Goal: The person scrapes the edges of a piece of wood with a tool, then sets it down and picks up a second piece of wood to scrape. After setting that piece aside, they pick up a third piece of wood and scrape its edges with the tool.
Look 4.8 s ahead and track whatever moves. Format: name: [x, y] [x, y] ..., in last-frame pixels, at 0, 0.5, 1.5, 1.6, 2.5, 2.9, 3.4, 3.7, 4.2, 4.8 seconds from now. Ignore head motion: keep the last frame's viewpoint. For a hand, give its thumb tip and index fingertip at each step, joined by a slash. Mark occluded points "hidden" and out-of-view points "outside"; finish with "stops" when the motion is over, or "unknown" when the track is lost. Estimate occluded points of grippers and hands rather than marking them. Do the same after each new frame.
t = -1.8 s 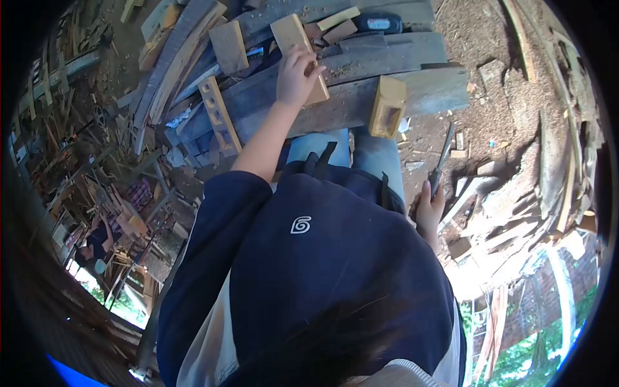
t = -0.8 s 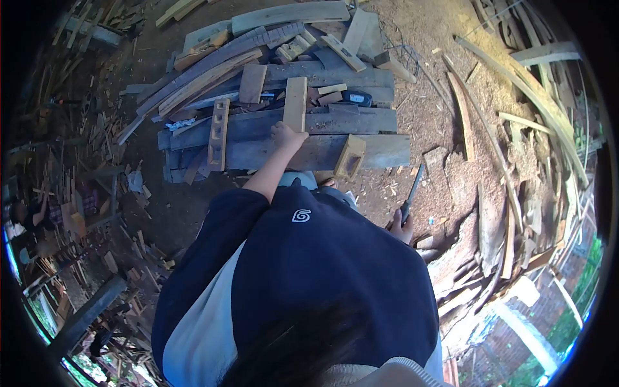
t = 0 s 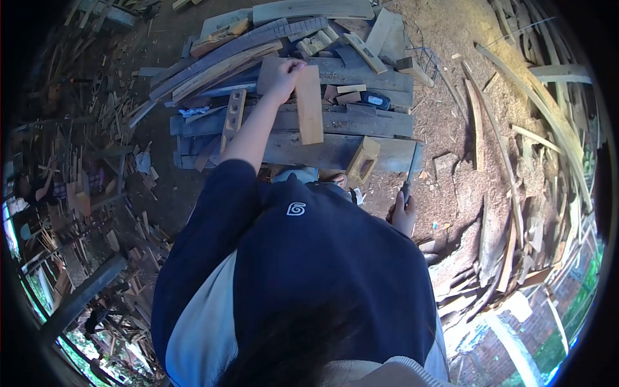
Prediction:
flat rectangular wooden board: [309, 104] [319, 107] [318, 119] [318, 120] [317, 119] [318, 119] [318, 118] [318, 115] [319, 112] [319, 110]
metal file with dark handle: [408, 180] [353, 151] [334, 163] [333, 163] [334, 154] [333, 152] [332, 127] [331, 124] stops
left hand: [302, 66]/[304, 62] [313, 87]/[312, 74] stops
right hand: [401, 192]/[398, 198] [352, 162]/[354, 158] [334, 179]/[336, 168] [331, 178]/[334, 166] [332, 169]/[336, 156] [331, 165]/[335, 152] [330, 144]/[331, 135] [330, 137]/[332, 128] [331, 136]/[333, 128] [330, 135]/[334, 123]

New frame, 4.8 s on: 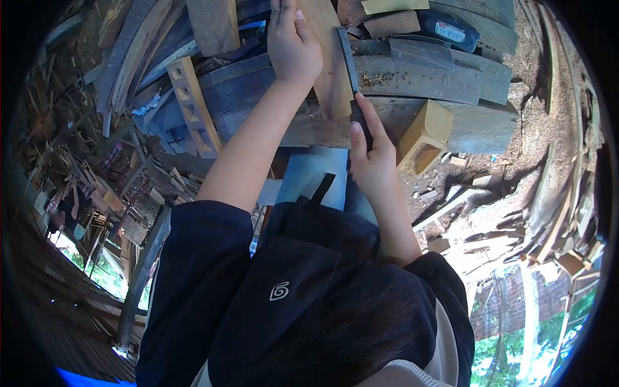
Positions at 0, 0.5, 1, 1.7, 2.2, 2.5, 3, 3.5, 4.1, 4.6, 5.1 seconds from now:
flat rectangular wooden board: [327, 60] [329, 54] [326, 52] [328, 54] [327, 51] [328, 50] [332, 58] [331, 73] [328, 75] [331, 71] [331, 69]
metal file with dark handle: [355, 91] [366, 91] [361, 82] [364, 82] [363, 86] [395, 121] [372, 159] [369, 130] [370, 148] [368, 138] [360, 123]
left hand: [298, 12]/outside [296, 16]/outside [295, 13]/outside [294, 13]/outside [296, 11]/outside [307, 22]/outside [299, 28]/outside [296, 26]/outside stops
right hand: [356, 124]/[364, 93] [368, 126]/[372, 99] [360, 117]/[367, 88] [364, 116]/[369, 82] [366, 122]/[367, 91] [389, 161]/[395, 125] [372, 190]/[381, 162] [364, 157]/[374, 129] [365, 179]/[375, 151] [363, 169]/[373, 141] [356, 156]/[365, 127]

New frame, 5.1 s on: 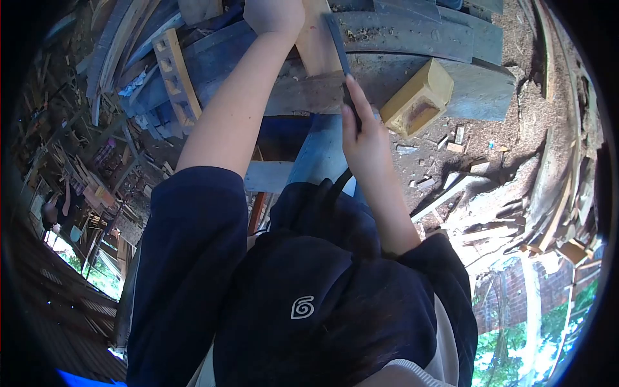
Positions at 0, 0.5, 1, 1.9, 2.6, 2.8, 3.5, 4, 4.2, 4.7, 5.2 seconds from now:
flat rectangular wooden board: [314, 27] [314, 23] [316, 24] [313, 12] [308, 13] [312, 13] [311, 18] [309, 19] [309, 19] [307, 16] [306, 13]
metal file with dark handle: [346, 74] [354, 89] [356, 89] [358, 91] [348, 57] [349, 66] [350, 62] [347, 66] [346, 57] [340, 62] [385, 139]
right hand: [343, 111]/[352, 78] [351, 122]/[357, 90] [354, 122]/[360, 91] [352, 118]/[362, 87] [343, 94]/[351, 59] [344, 106]/[352, 72] [347, 99]/[354, 66] [342, 102]/[351, 71] [341, 95]/[349, 63] [335, 90]/[334, 66] [391, 165]/[381, 137]

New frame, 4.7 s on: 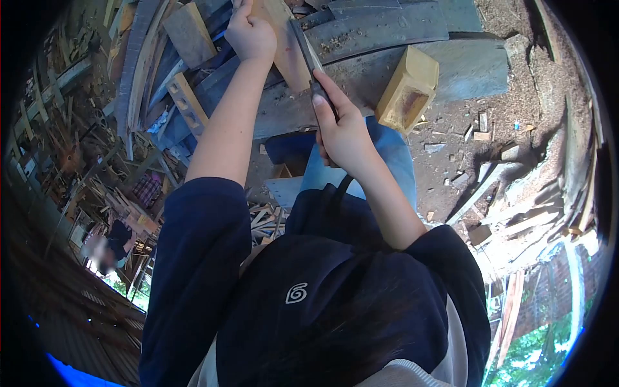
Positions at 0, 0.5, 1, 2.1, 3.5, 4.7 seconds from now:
metal file with dark handle: [313, 75] [372, 136] [378, 127] [347, 120] [323, 65] [322, 69]
left hand: [244, 14]/outside [248, 15]/outside outside outside outside [254, 4]/outside
right hand: [312, 102]/[311, 80] [381, 160]/[371, 135] [380, 159]/[381, 134] [352, 151]/[349, 126] [332, 91]/[323, 74] [330, 80]/[323, 69]

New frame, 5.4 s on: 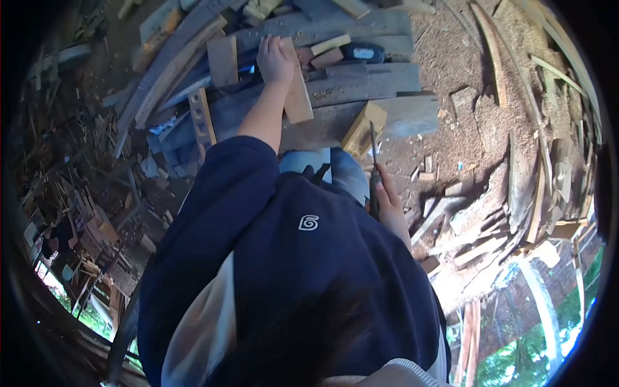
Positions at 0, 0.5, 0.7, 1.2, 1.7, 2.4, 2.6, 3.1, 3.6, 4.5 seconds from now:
flat rectangular wooden board: [294, 80] [307, 106] [307, 106] [280, 121] [114, 180] [103, 129] [191, 88] [278, 84] [281, 81] [284, 78]
metal file with dark handle: [374, 166] [414, 215] [415, 211] [417, 175] [395, 152] [397, 150] [397, 153] [400, 151] [396, 155] [318, 109]
left hand: [281, 43]/[277, 37] [297, 95]/[262, 75] [275, 89]/[258, 91] [257, 118]/[245, 111] [141, 219]/[130, 240] [141, 193]/[140, 216] [213, 131]/[204, 142] [290, 130]/[290, 118] [302, 121]/[274, 91] [267, 65]/[262, 64]
right hand: [378, 187]/[378, 168] [410, 228]/[415, 215] [412, 223]/[415, 210] [419, 185]/[422, 170] [396, 142]/[395, 148] [398, 145]/[402, 152] [396, 144]/[402, 150] [401, 149]/[404, 154] [389, 149]/[394, 151] [321, 131]/[327, 110]

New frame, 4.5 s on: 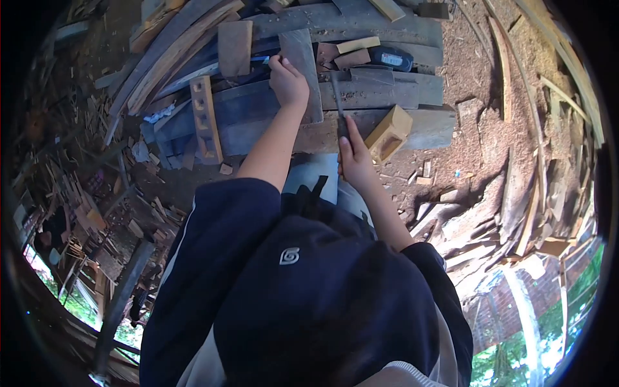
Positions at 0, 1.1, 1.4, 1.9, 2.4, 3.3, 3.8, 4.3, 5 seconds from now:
metal file with dark handle: [340, 115] [322, 98] [332, 116] [326, 108] [328, 104] [326, 96] [322, 96] [333, 78] [326, 78]
left hand: [287, 57]/[280, 55] [286, 59]/[284, 57] [286, 59]/[284, 56] [287, 59]/[284, 57] [287, 56]/[283, 54] [298, 57]/[293, 51] [298, 56]/[293, 50] [298, 56]/[293, 50] [295, 56]/[288, 49]
right hand: [342, 140]/[349, 117] [322, 122]/[325, 102] [331, 139]/[335, 119] [325, 132]/[330, 109] [330, 125]/[331, 106] [321, 121]/[328, 102] [317, 118]/[325, 100] [336, 90]/[334, 78] [326, 101]/[330, 84]

